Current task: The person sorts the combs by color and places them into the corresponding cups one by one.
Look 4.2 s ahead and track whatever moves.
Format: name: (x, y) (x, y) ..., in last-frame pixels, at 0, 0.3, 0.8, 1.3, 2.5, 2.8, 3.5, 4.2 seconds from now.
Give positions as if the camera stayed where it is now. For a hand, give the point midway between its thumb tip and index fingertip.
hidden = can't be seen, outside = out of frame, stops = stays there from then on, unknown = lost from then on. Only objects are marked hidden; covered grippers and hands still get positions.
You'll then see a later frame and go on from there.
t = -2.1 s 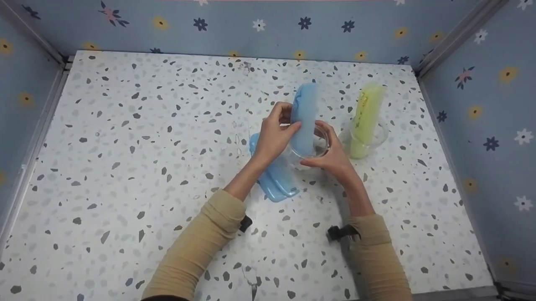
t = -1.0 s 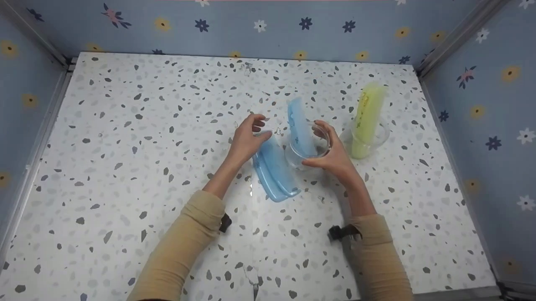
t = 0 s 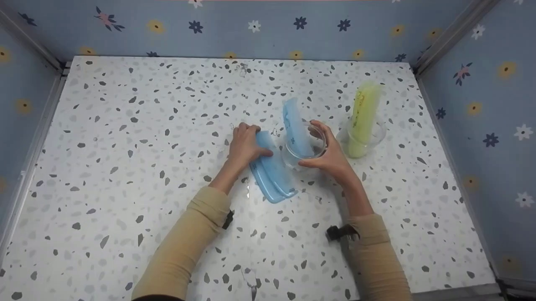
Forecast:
translucent blue comb: (275, 165) (275, 164) (275, 163) (273, 158) (268, 147) (270, 136) (286, 117) (304, 114)
left hand: (260, 138) (259, 138) (258, 136) (257, 131) (252, 111) (256, 99) (271, 80) (299, 83)

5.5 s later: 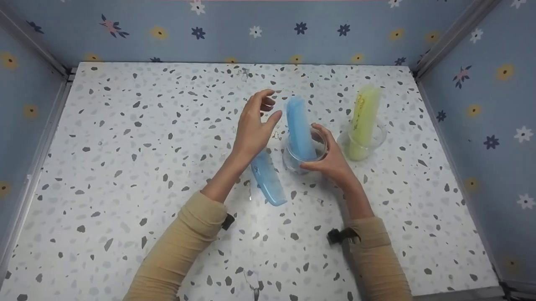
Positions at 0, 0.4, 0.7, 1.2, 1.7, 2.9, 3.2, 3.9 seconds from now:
translucent blue comb: (267, 174) (267, 174) (267, 174) (267, 174) (267, 173) (267, 171) (265, 170) (260, 153)
left hand: (272, 99) (261, 108) (260, 115) (258, 128) (258, 142) (256, 145) (252, 142) (249, 121)

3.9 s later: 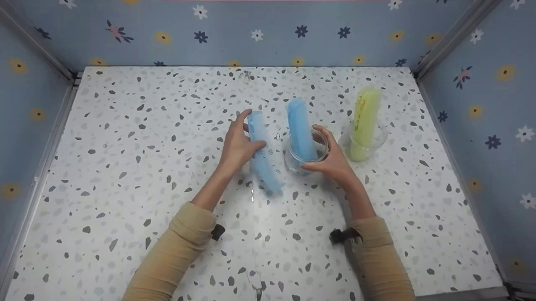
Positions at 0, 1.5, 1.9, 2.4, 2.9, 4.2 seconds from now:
translucent blue comb: (262, 154) (296, 110) (300, 115) (303, 123) (301, 131) (301, 131)
left hand: (251, 123) (284, 83) (291, 88) (296, 97) (271, 96) (240, 125)

